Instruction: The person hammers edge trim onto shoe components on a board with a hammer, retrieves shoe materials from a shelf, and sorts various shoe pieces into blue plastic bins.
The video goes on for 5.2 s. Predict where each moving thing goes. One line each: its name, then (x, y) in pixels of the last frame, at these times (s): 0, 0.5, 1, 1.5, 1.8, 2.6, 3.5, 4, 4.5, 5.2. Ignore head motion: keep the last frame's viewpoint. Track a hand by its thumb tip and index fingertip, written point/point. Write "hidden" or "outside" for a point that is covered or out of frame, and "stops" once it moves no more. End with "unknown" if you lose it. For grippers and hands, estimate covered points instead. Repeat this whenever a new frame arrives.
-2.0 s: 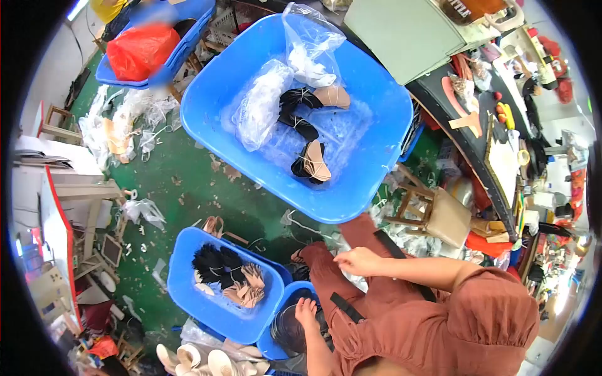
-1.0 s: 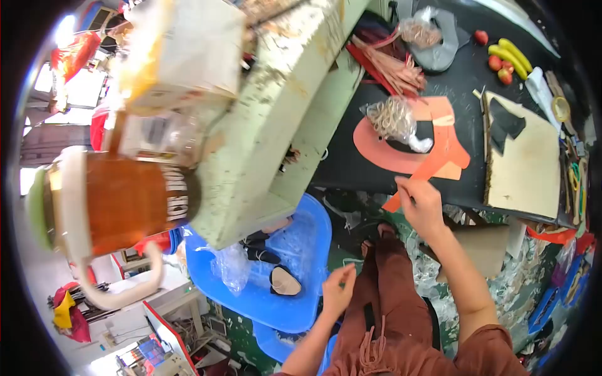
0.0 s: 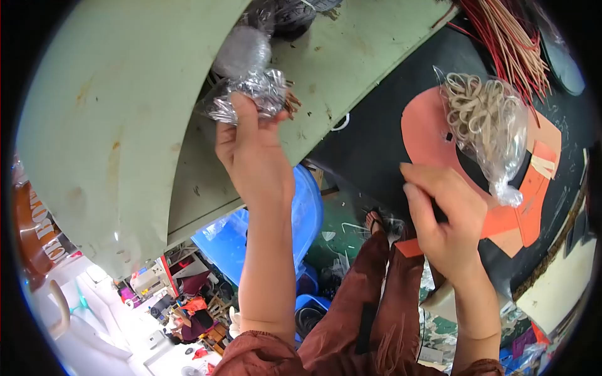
clear bag of metal buckles: (245, 83) (400, 113) (327, 85) (327, 85) (327, 85) (327, 85) hidden hidden hidden hidden
small bundle of black straps: (240, 96) (240, 96) (220, 111) (226, 116) hidden hidden hidden hidden (237, 125) (237, 125)
bundle of grey patterned fabric pieces: (296, 13) (296, 13) (275, 26) outside (379, 35) (336, 93) (339, 111) (334, 102) (339, 101) (347, 101)
bunch of black, red and pink cords: (506, 42) (506, 42) (506, 42) (506, 42) (506, 42) (506, 42) (481, 74) (421, 65) (452, 61) (480, 59)
left hand: (234, 95)/(247, 84) (339, 137)/(315, 111) (233, 113)/(203, 118) (244, 43)/(230, 35) outside outside (343, 91)/(278, 59) (325, 74)/(287, 65) unknown
right hand: (410, 186)/(407, 168) (394, 142)/(404, 125) (291, 18)/outside (432, 2)/outside (415, 88)/(395, 35) outside (479, 60)/(449, 11) outside unknown

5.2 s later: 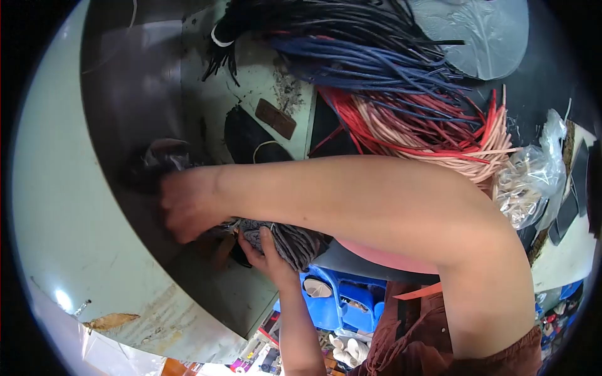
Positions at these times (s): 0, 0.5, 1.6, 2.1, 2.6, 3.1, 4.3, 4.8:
bundle of grey patterned fabric pieces: (285, 241) (253, 203) (225, 180) hidden hidden hidden hidden hidden
clear bag of rubber bands: (529, 180) (529, 180) (536, 168) (449, 87) stops
bunch of black, red and pink cords: (386, 75) (398, 107) (360, 117) hidden hidden hidden hidden hidden
orange T-shaped pattern piece: (423, 291) (423, 291) (423, 291) (465, 278) (479, 259) (473, 227) stops
left hand: (258, 229)/(244, 221) (227, 190)/(218, 193) (406, 274)/(398, 264) (343, 283)/(338, 280) (365, 317)/(363, 316) outside unknown
right hand: (190, 217)/(191, 214) (315, 60)/(253, 17) (528, 200)/(548, 178) (443, 294)/(431, 282) (456, 271)/(466, 245) (425, 315)/(417, 314) unknown

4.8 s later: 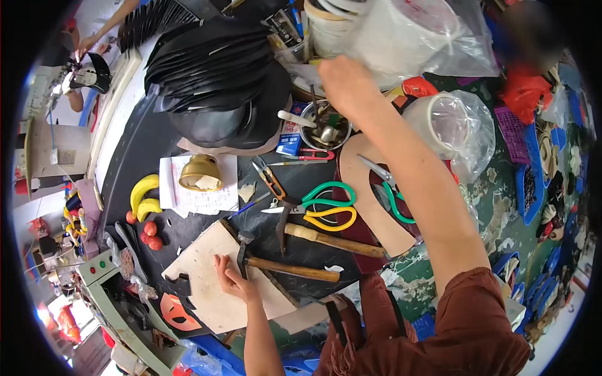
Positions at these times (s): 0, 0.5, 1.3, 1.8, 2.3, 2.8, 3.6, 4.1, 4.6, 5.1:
white glue bottle: hidden (306, 82) (299, 68) (335, 80) (362, 75) (346, 54) (298, 66) stops
yellowish tape roll: (200, 174) (200, 174) (200, 174) (200, 174) (200, 174) (200, 174) (201, 173) (221, 198) (225, 197) (229, 195)
tall bagged stack of white tape rolls: (409, 36) (379, 33) (412, 47) stops
left hand: (224, 269)/(225, 257) (229, 271)/(229, 256) (237, 265)/(233, 256) (244, 262)/(231, 256) (246, 262)/(230, 257) (244, 264)/(232, 254) (183, 191)/(175, 179) (197, 201)/(195, 197) (257, 88)/(261, 66) (249, 124)/(248, 92)
right hand: (333, 79)/(329, 77) (362, 44)/(350, 38) (319, 73)/(313, 62) (346, 92)/(337, 73) (369, 80)/(359, 58) (345, 55)/(329, 37) (429, 208)/(428, 199) (415, 180)/(415, 166) (359, 165)/(362, 140) (360, 169)/(362, 143)

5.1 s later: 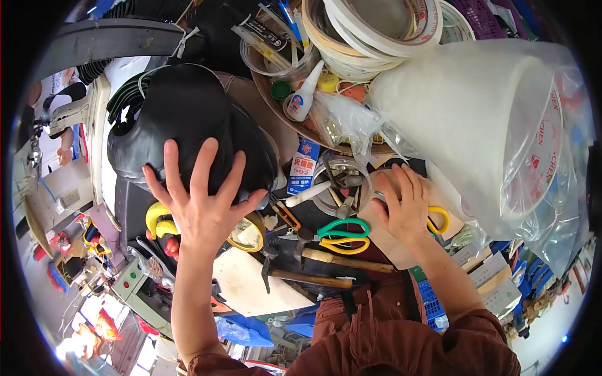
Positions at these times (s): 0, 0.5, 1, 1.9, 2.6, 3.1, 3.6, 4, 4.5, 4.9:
white glue bottle: (302, 98) (302, 98) (292, 64) hidden hidden hidden hidden hidden hidden hidden
stack of black leather uppers: (193, 132) (200, 171) (200, 171) (200, 171) (200, 171) hidden hidden hidden hidden hidden
crumpled clear plastic bag of small parts: hidden hidden hidden hidden (366, 316) (366, 316) (366, 316) (365, 319) (426, 250) (426, 250)
left hand: (252, 186)/(242, 157) (348, 170)/(359, 145) (292, 118)/(304, 110) (359, 321)/(356, 317) (400, 327)/(402, 322) (386, 330)/(388, 325) (381, 329)/(385, 321) (380, 333)/(383, 324) (387, 322)/(388, 320) (393, 329)/(396, 325)

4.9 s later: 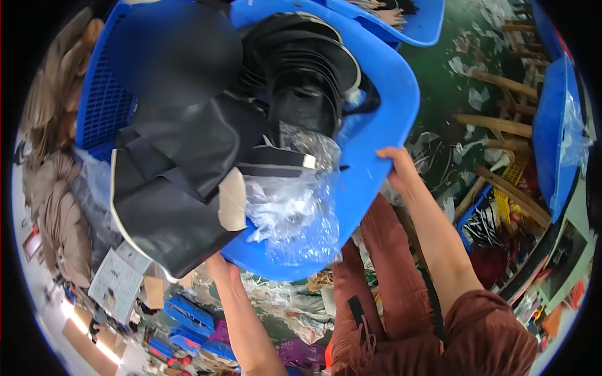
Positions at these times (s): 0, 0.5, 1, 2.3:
blue bin of black leather pieces: (282, 141) (233, 260) (252, 263) (251, 131)
bundle of long black trim strips: hidden (335, 94) (335, 94) (351, 56)
left hand: (216, 235)/(213, 225) (251, 334)/(251, 326) (257, 327)/(258, 322) (347, 123)/(345, 116)
right hand: (377, 152)/(375, 139) (308, 279)/(303, 265) (287, 263)/(285, 255) (364, 58)/(364, 67)

